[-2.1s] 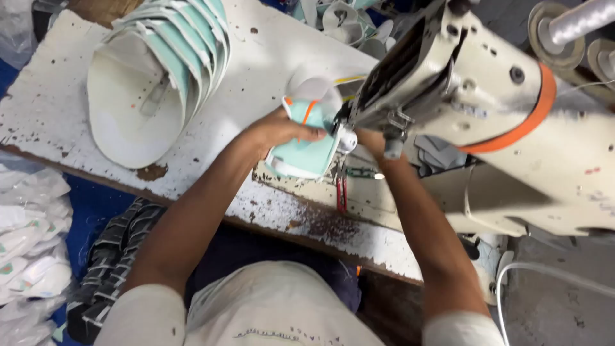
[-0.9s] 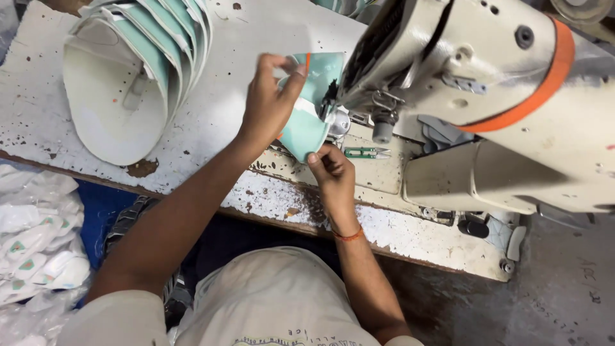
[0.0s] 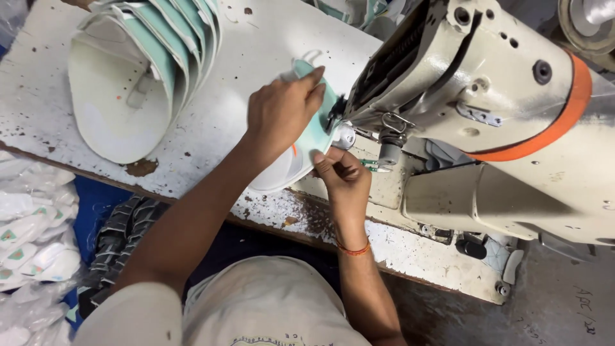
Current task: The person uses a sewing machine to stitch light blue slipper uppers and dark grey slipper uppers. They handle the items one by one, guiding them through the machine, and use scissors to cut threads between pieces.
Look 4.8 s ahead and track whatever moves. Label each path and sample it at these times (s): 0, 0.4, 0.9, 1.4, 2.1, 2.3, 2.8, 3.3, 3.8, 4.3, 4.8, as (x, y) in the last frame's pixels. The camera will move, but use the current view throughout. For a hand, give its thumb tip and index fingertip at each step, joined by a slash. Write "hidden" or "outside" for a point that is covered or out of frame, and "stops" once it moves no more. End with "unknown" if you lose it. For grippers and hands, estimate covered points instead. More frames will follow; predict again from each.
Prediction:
light blue and white slipper upper: (306, 139) (299, 153) (286, 116) (286, 116) (286, 116) (286, 116) (286, 116) (286, 116) hidden hidden hidden
light blue and white slipper upper: (120, 96) (120, 96) (85, 87) (188, 204) (238, 210) (269, 170) (302, 122) (300, 123) (298, 127) (297, 135) (308, 128)
left hand: (322, 89)/(320, 71) (332, 71)/(325, 73) (171, 130)/(114, 95) (129, 177)/(183, 153) (271, 243)/(278, 210) (312, 215)/(309, 185) (321, 143)/(325, 121) (317, 129)/(312, 95) (319, 143)/(322, 115) (305, 147)/(298, 140) (315, 107)/(308, 106)
right hand: (318, 154)/(316, 154) (317, 159)/(318, 159) (277, 201)/(277, 194) (255, 191)/(261, 137) (281, 211)/(275, 207) (324, 177)/(326, 176) (330, 157)/(344, 151) (344, 155)/(347, 152) (371, 119)/(367, 98) (333, 164)/(325, 159) (322, 168)/(315, 163)

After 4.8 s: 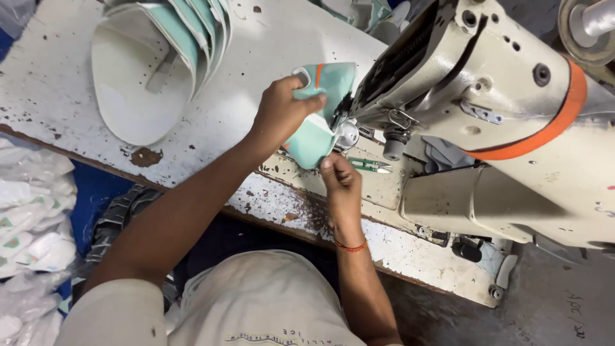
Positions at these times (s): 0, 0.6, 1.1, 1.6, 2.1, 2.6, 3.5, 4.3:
light blue and white slipper upper: (317, 115) (330, 107) (324, 112) (293, 103) (315, 86) stops
light blue and white slipper upper: (141, 79) (141, 79) (141, 79) (141, 79) (142, 50) (263, 163) (305, 153) (313, 128)
left hand: (321, 102)/(315, 101) (315, 118)/(322, 90) (334, 76)/(328, 63) (257, 50)/(245, 24) (145, 100)/(165, 76) (214, 141)/(195, 128) (331, 176)/(329, 154) (330, 132)/(327, 106)
right hand: (325, 160)/(319, 155) (320, 165)/(316, 160) (315, 153)/(315, 157) (295, 152)/(297, 158) (276, 138)/(271, 149) (304, 188)/(303, 177) (345, 160)/(347, 164) (339, 154)/(345, 158)

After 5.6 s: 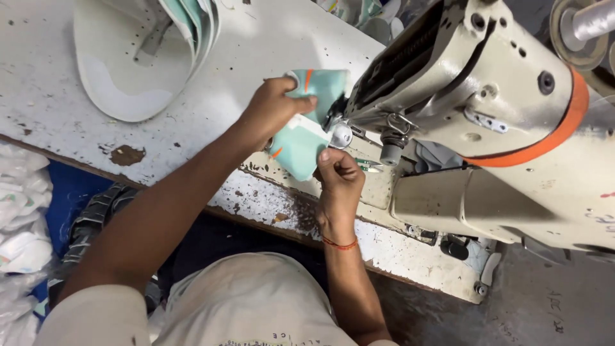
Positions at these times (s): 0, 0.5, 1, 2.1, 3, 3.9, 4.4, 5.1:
light blue and white slipper upper: (309, 123) (305, 119) (292, 135) (327, 90) (327, 90) (327, 90) (363, 67) hidden
light blue and white slipper upper: (133, 53) (133, 53) (133, 53) (213, 201) (289, 166) (304, 126) (304, 116) (309, 137)
left hand: (317, 101)/(311, 106) (309, 134)/(316, 103) (318, 82)/(321, 64) (148, 157)/(180, 133) (325, 205)/(323, 177) (322, 135)/(309, 94) (317, 133)/(320, 109) (308, 152)/(303, 147)
right hand: (324, 150)/(319, 152) (324, 163)/(321, 155) (302, 154)/(304, 148) (287, 181)/(286, 143) (335, 174)/(336, 173) (339, 158)/(344, 158) (367, 92)/(370, 77) (335, 167)/(322, 163)

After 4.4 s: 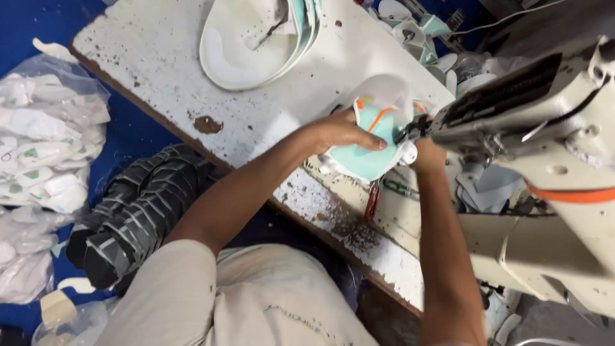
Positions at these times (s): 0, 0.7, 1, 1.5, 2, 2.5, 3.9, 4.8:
light blue and white slipper upper: (370, 133) (369, 150) (367, 151) (384, 132) (370, 147) (349, 159) (392, 118) (392, 118)
light blue and white slipper upper: (248, 40) (248, 40) (248, 40) (248, 40) (248, 40) (248, 40) (333, 180) (346, 183)
left hand: (379, 149)/(381, 132) (372, 161)/(365, 157) (374, 150)/(367, 149) (393, 111)/(388, 81) (378, 140)/(390, 110) (404, 101)/(390, 105) (301, 182)/(308, 172) (348, 229)/(354, 214)
right hand: (417, 131)/(424, 118) (387, 183)/(376, 177) (383, 176)/(377, 175) (371, 177)/(369, 172) (374, 183)/(368, 181) (374, 166)/(368, 168) (350, 215)/(346, 204) (372, 206)/(374, 205)

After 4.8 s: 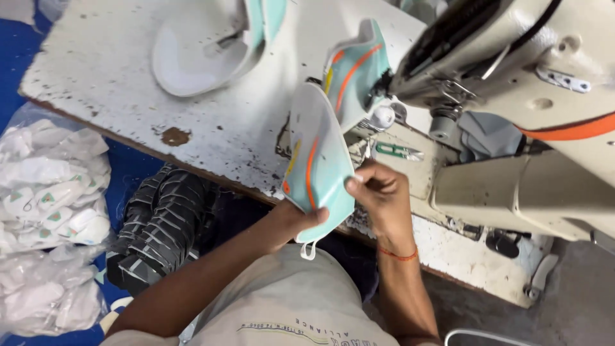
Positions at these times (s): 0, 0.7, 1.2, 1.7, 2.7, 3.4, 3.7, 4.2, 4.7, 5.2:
light blue and white slipper upper: (354, 77) (354, 77) (383, 59) (424, 34) (410, 23) stops
light blue and white slipper upper: (317, 163) (330, 133) (339, 120) (351, 120) (352, 103) (355, 111) (352, 108) (348, 112) (367, 88) (367, 88)
light blue and white slipper upper: (204, 46) (204, 46) (204, 46) (204, 46) (204, 46) (204, 46) (204, 46) (204, 46) (203, 64) (270, 216)
left hand: (327, 212)/(335, 193) (344, 139)/(345, 124) (357, 116)/(363, 105) (372, 116)/(367, 85) (353, 72)/(337, 69) (356, 103)/(367, 76) (367, 70)/(370, 57) (405, 55)/(401, 39) (208, 106)/(215, 82) (257, 124)/(291, 111)
right hand: (348, 182)/(350, 180) (361, 148)/(372, 146) (389, 142)/(397, 135) (433, 110)/(434, 107) (358, 148)/(355, 141) (358, 152)/(356, 147) (355, 143)/(354, 141) (336, 137)/(336, 143) (319, 111)/(303, 123) (335, 189)/(328, 183)

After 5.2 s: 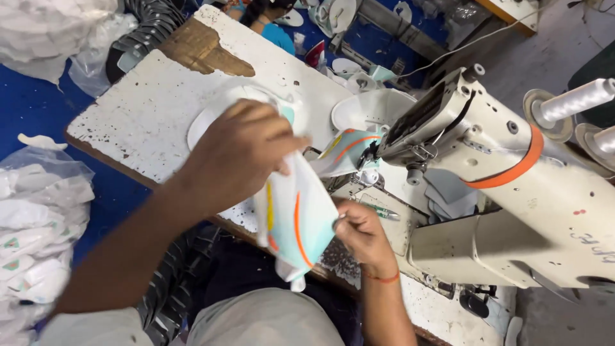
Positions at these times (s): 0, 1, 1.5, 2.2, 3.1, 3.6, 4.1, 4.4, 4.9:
light blue and white slipper upper: (348, 152) (348, 152) (361, 151) (379, 150) hidden hidden hidden hidden hidden
light blue and white slipper upper: (296, 216) (351, 182) (364, 168) (359, 168) (341, 165) (373, 156) (355, 158) (358, 163) (360, 162)
left hand: (280, 165)/(306, 157) (349, 215)/(349, 200) (349, 180)/(355, 161) (352, 180)/(353, 166) (337, 178)/(319, 182) (342, 192)/(346, 169) (335, 177)/(345, 160) (348, 156)/(349, 144) (371, 131)/(364, 125)
right hand: (330, 224)/(324, 220) (357, 205)/(359, 207) (349, 201)/(357, 204) (383, 179)/(378, 172) (347, 205)/(342, 203) (347, 206)/(345, 201) (343, 204)/(339, 206) (348, 196)/(341, 195) (325, 200)/(324, 211)

